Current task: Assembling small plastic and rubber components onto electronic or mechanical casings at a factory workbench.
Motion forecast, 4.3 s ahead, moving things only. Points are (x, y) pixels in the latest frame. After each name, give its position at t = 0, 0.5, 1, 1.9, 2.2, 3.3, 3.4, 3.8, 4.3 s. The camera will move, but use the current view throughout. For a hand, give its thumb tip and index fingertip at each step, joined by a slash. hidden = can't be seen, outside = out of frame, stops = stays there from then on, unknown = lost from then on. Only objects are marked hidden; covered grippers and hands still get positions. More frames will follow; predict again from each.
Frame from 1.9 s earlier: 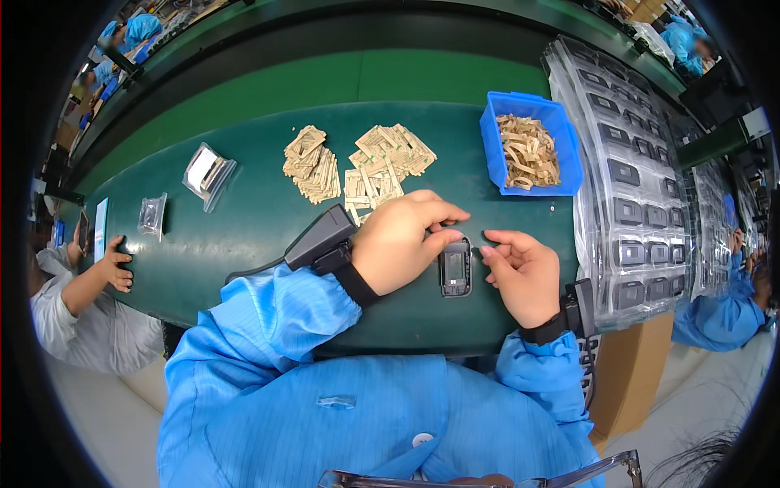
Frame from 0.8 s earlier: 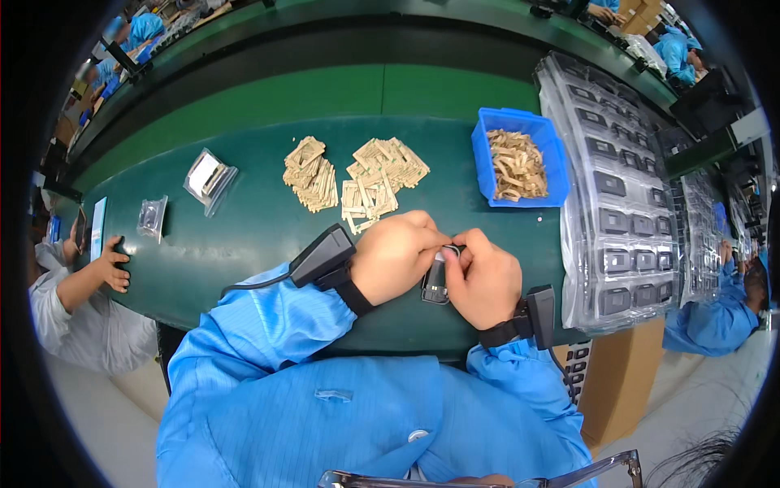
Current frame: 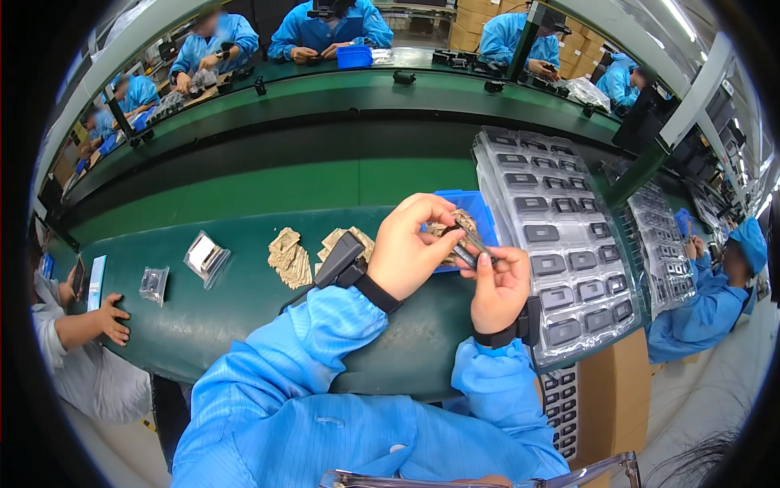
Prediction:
black plastic casing: (470, 248) (458, 248) (494, 244) (476, 266) (475, 270) (502, 250) (497, 250) (475, 266) (472, 268)
left hand: (457, 231)/(456, 221) (448, 234)/(447, 229) (434, 232)/(435, 223) (470, 269)/(477, 255) (469, 270)/(475, 259) (442, 280)/(442, 271) (440, 280)/(439, 271) (455, 264)/(464, 245) (458, 255)/(455, 243)
right hand: (481, 256)/(490, 247) (452, 278)/(472, 260) (497, 254)/(508, 237) (488, 266)/(485, 259) (487, 268)/(484, 264) (519, 255)/(523, 249) (510, 255)/(518, 249) (474, 264)/(479, 258) (469, 263)/(473, 249)

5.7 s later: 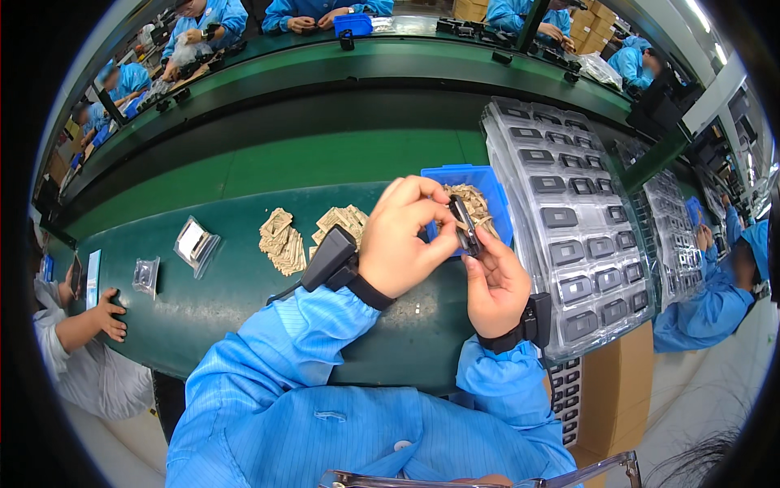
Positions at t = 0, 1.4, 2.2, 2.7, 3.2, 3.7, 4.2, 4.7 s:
black plastic casing: (464, 227) (478, 257) (485, 265) (467, 281) (604, 212) (592, 214) stops
black plastic casing: (601, 246) (601, 246) (601, 246) (601, 246) (601, 246) (599, 247) (507, 320) (412, 317)
left hand: (444, 226)/(444, 220) (466, 252)/(477, 236) (470, 258)/(479, 247) (468, 252)/(449, 258) (489, 366)/(467, 355) (488, 352)/(465, 342) (337, 277)/(330, 261) (339, 270)/(339, 264)
right hand: (471, 260)/(478, 226) (495, 249)/(488, 240) (520, 244)/(504, 239) (495, 259)/(476, 253) (613, 200)/(622, 202) (595, 258)/(604, 247) (518, 298)/(530, 303) (405, 285)/(425, 285)

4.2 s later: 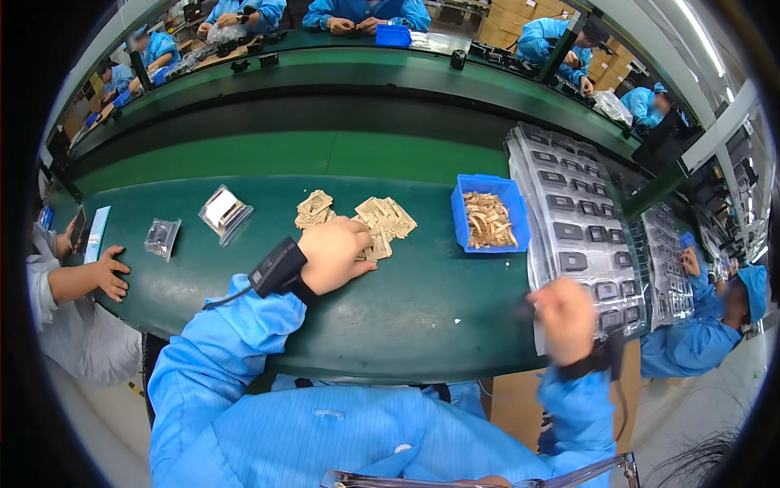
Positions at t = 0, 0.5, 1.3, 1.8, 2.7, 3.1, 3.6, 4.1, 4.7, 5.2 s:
black plastic casing: (526, 310) (437, 306) (437, 306) (437, 306) (437, 306) (437, 306) (437, 306) (437, 306) (447, 315) (448, 311)
adhesive gasket frame with tan backing: hidden (377, 247) (492, 252) (497, 250) (509, 238) (496, 241) (490, 240) (513, 233) (458, 297) (431, 303)
left hand: (369, 262)/(364, 246) (374, 254)/(374, 249) (485, 253)/(495, 240) (493, 232)/(495, 225) (476, 255)/(488, 242) (480, 243)/(485, 233) (485, 240)/(483, 237) (473, 221)/(477, 211) (427, 306)/(444, 297) (423, 309)/(443, 292)
right hand: (534, 296)/(543, 301) (437, 272)/(454, 276) (500, 241)/(492, 240) (504, 242)/(499, 243) (521, 236)/(514, 244) (507, 242)/(505, 237) (495, 248)/(498, 238) (514, 243)/(519, 237) (455, 326)/(457, 310) (451, 322)/(456, 308)

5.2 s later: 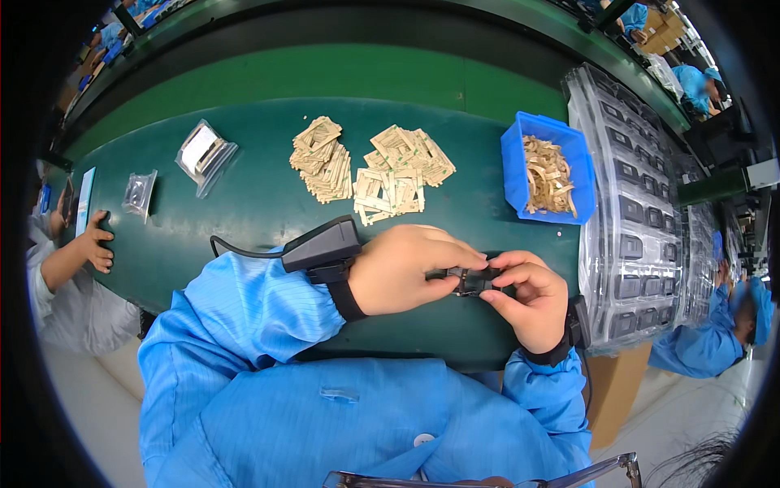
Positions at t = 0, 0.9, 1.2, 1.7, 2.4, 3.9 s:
black plastic casing: (480, 282) (470, 284) (469, 283) (468, 282) (471, 271) (537, 215)
left hand: (452, 283)/(481, 265) (445, 302)/(459, 277) (442, 301)/(454, 276) (439, 301)/(454, 282) (460, 311)/(466, 292) (550, 192)/(549, 186)
right hand: (484, 300)/(493, 285) (481, 297)/(489, 280) (480, 297)/(488, 277) (476, 301)/(487, 275) (491, 276)/(502, 254) (560, 222)/(565, 201)

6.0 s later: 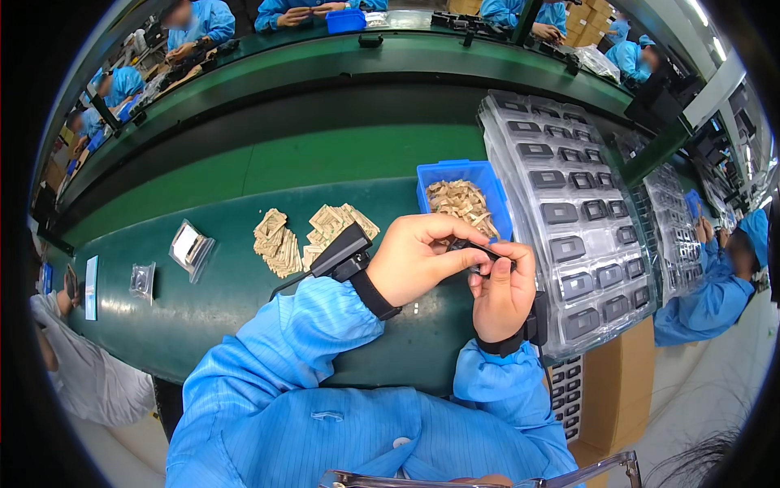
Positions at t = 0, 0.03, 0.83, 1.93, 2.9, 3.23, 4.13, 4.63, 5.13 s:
black plastic casing: (479, 254) (479, 254) (475, 270) (463, 236) (465, 234) (497, 242) (479, 259) (480, 268) (538, 296)
left hand: (478, 259)/(485, 240) (478, 259)/(485, 241) (472, 260)/(458, 252) (455, 234)/(456, 223) (449, 235)/(445, 229) (434, 211)/(432, 207) (467, 249)/(478, 237) (465, 258)/(468, 256) (462, 287)/(448, 283)
right hand: (500, 256)/(493, 248) (500, 256)/(494, 248) (508, 256)/(484, 252) (474, 257)/(481, 231) (469, 263)/(479, 236) (510, 245)/(513, 235) (498, 253)/(488, 244) (517, 246)/(499, 242) (562, 279)/(568, 269)

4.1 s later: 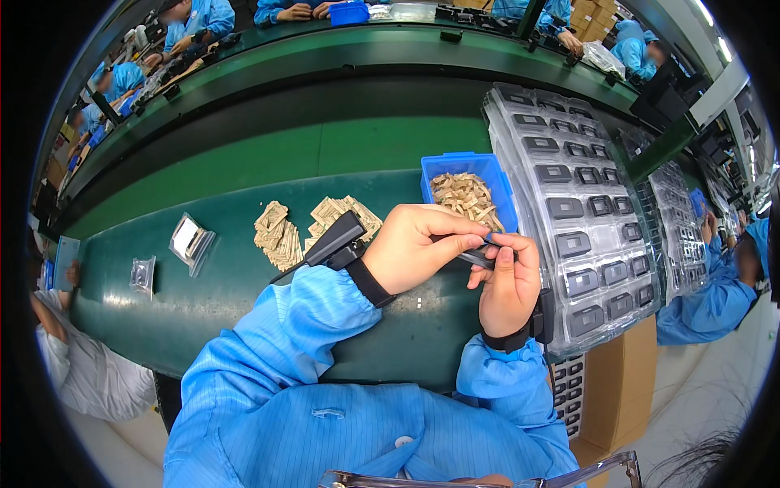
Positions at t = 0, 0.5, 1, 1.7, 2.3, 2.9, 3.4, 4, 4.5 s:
black plastic casing: (483, 253) (485, 262) (544, 294) (607, 237) stops
black plastic casing: (614, 272) (614, 272) (614, 272) (614, 272) (614, 272) (623, 275) (552, 327) (427, 315) (427, 315)
adhesive gasket frame with tan backing: hidden hidden hidden hidden hidden (340, 255) (372, 262) (444, 271) (457, 263)
left hand: (472, 243)/(483, 230) (469, 252)/(472, 249) (466, 281)/(451, 277) (406, 331)/(399, 329) (397, 320)/(392, 316) (342, 243)/(336, 223) (356, 246)/(363, 234) (431, 260)/(442, 251) (439, 261)/(449, 244)
right hand: (503, 247)/(493, 237) (522, 240)/(503, 236) (567, 275)/(574, 264) (617, 258)/(621, 253) (620, 276)/(623, 264) (624, 291)/(635, 276) (563, 304)/(554, 295) (463, 254)/(451, 248) (462, 249)/(456, 248)

